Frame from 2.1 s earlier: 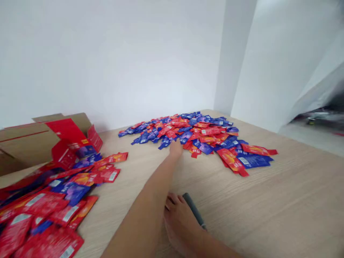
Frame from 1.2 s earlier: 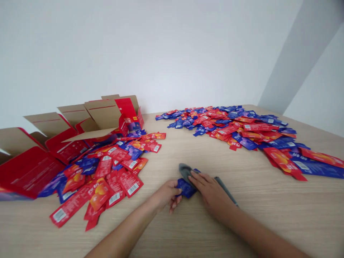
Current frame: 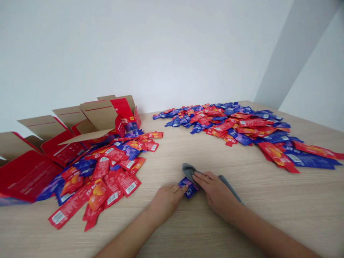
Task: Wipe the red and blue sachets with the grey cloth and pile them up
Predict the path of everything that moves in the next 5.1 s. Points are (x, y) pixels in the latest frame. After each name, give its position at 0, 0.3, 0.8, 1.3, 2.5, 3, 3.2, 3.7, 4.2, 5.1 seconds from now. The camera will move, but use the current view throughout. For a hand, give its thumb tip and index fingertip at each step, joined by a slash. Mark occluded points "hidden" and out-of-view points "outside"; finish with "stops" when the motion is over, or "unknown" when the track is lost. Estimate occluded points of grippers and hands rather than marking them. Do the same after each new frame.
grey cloth: (196, 176) (200, 168) (199, 170) (228, 182) (185, 182) (197, 170) (206, 167) (192, 174) (206, 168) (208, 161)
blue sachet: (188, 186) (188, 175) hidden hidden hidden hidden hidden hidden hidden hidden
red sachet: hidden hidden hidden (221, 125) (195, 174) (191, 184) (190, 178) (193, 180) (190, 172) hidden
red sachet: hidden hidden hidden hidden (179, 146) (179, 146) (179, 146) (179, 146) (179, 146) (190, 149)
left hand: (179, 195)/(188, 186) (174, 181)/(180, 175) (153, 144)/(154, 143) (223, 133)/(221, 125) (188, 185)/(187, 189) (189, 184)/(187, 189) (183, 180)/(184, 182) (187, 192)/(190, 193) (177, 174)/(177, 178) (183, 153)/(186, 146)
right hand: (208, 187)/(192, 175) (210, 180)/(195, 170) (209, 183)/(195, 171) (202, 182)/(193, 172) (198, 195)/(182, 185) (208, 185)/(192, 173) (213, 171)/(201, 161) (206, 190)/(190, 178) (216, 176)/(202, 167) (218, 170)/(205, 159)

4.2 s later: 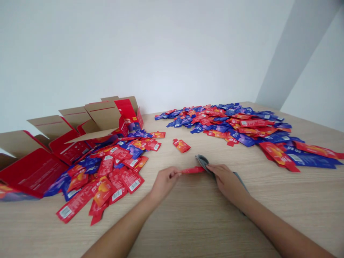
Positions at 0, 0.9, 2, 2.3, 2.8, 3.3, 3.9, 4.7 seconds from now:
grey cloth: (208, 167) (209, 160) (215, 162) (187, 174) (200, 166) (201, 169) (229, 179) (208, 164)
red sachet: (182, 145) (192, 149) (196, 168) (195, 171) (192, 177) (129, 145) hidden hidden
red sachet: (217, 133) (217, 133) (217, 133) (217, 133) (217, 133) (217, 133) (217, 132) (183, 155)
left hand: (180, 172)/(179, 176) (185, 152)/(188, 146) (189, 174)/(192, 179) (190, 177)/(188, 182) (190, 177)/(188, 181) (164, 148)/(166, 147) (214, 137)/(214, 132) (184, 166)/(180, 155)
right hand: (217, 174)/(203, 166) (219, 168)/(206, 158) (222, 166)/(210, 158) (204, 187)/(187, 174) (211, 180)/(196, 169) (211, 182)/(197, 170) (206, 179)/(197, 169) (214, 167)/(205, 161)

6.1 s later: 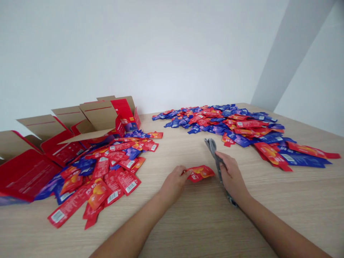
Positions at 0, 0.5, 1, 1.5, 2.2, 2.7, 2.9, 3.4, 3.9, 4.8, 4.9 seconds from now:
grey cloth: (217, 161) (194, 173) (209, 163) (206, 163) (231, 177) (187, 171) (196, 164) (214, 163) (197, 163) (203, 165) (201, 166)
red sachet: (200, 173) (200, 173) (160, 150) (159, 154) (157, 160) stops
red sachet: hidden hidden hidden hidden (216, 134) (200, 169) (190, 176) (198, 170) (191, 173) (92, 142) (92, 142)
left hand: (184, 177)/(192, 173) (187, 179)/(192, 179) (153, 157)/(153, 159) (196, 150)/(197, 148) (212, 139)/(213, 140) (191, 178)/(190, 181) (191, 178)/(189, 178) (184, 177)/(190, 172) (184, 180)/(190, 176) (150, 151)/(151, 150) (177, 149)/(174, 145)
right hand: (221, 165)/(212, 153) (208, 185)/(192, 174) (217, 172)/(206, 164) (213, 175)/(204, 165) (210, 176)/(200, 167) (203, 185)/(187, 172) (207, 181)/(193, 169) (222, 163)/(212, 155) (209, 179)/(194, 168) (212, 177)/(201, 167) (209, 177)/(199, 168)

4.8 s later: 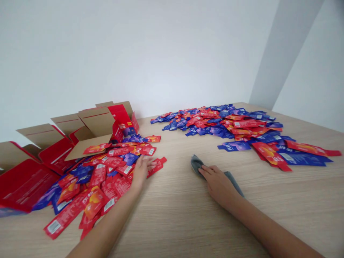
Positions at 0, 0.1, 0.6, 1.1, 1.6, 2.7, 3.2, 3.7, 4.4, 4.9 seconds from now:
grey cloth: (200, 168) (198, 169) (226, 180) (198, 165) (188, 173) (187, 178) (196, 171) (195, 171) (195, 171) (221, 182)
red sachet: (97, 148) (97, 148) (97, 148) (97, 148) (97, 148) (97, 148) (97, 148) (84, 155) (88, 160) (91, 164)
blue sachet: (234, 146) (234, 146) (238, 143) (182, 151) (184, 188) (182, 190) (109, 158) (133, 160) stops
left hand: (147, 156)/(148, 154) (174, 153)/(171, 148) (233, 147)/(233, 142) (179, 156)/(180, 157) (185, 191)/(185, 188) (170, 194)/(178, 183) (93, 168)/(99, 156) (103, 148)/(105, 147) (106, 164)/(108, 155) (223, 154)/(227, 140)
right hand: (209, 180)/(199, 170) (206, 180)/(196, 171) (203, 180)/(194, 171) (211, 172)/(198, 166) (203, 190)/(184, 178) (204, 190)/(187, 180) (209, 184)/(194, 175) (208, 183)/(194, 175) (207, 185)/(193, 174) (197, 189)/(190, 177)

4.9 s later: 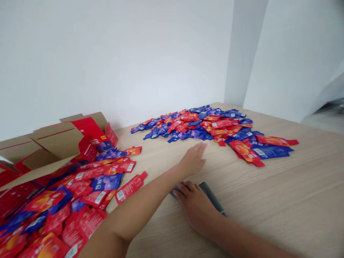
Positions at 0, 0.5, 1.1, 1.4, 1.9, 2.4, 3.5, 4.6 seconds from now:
grey cloth: (206, 192) (208, 192) (186, 200) (163, 196) (172, 192) (158, 207) (197, 170) (186, 170)
red sachet: (246, 152) (231, 164) (166, 206) (171, 210) (178, 209) (164, 211) (91, 177) hidden
red sachet: hidden (226, 147) (193, 166) (193, 166) (193, 166) (193, 166) (193, 166) (181, 190)
left hand: (204, 159)/(206, 145) (226, 167)/(237, 162) (160, 205)/(164, 211) (174, 222)/(171, 197) (173, 221)/(177, 204) (166, 211)/(170, 203) (187, 180)/(184, 165) (186, 214)/(185, 197)
right hand: (182, 205)/(173, 193) (179, 206)/(174, 195) (192, 195)/(182, 196) (179, 209)/(165, 204) (188, 210)/(172, 198) (179, 217)/(159, 207) (202, 173)/(191, 163) (197, 183)/(183, 174)

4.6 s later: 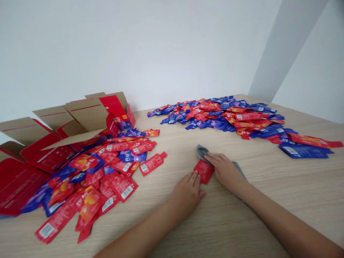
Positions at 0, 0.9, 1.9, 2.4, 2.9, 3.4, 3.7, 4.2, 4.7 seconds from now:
grey cloth: (206, 155) (190, 167) (200, 165) (202, 164) (202, 165) (213, 162) (208, 162) (197, 168) (182, 182)
red sachet: (203, 171) hidden (109, 156) stops
blue sachet: hidden hidden hidden (193, 124) (196, 129) (187, 159) (187, 160) (188, 152) (196, 177)
blue sachet: hidden hidden hidden hidden (209, 126) (215, 149) stops
right hand: (216, 168)/(202, 159) (208, 182)/(191, 167) (212, 179)/(198, 167) (205, 180)/(196, 167) (208, 178)/(196, 167) (221, 167)/(208, 160) (217, 169)/(204, 163) (212, 178)/(197, 172) (205, 188)/(187, 176)

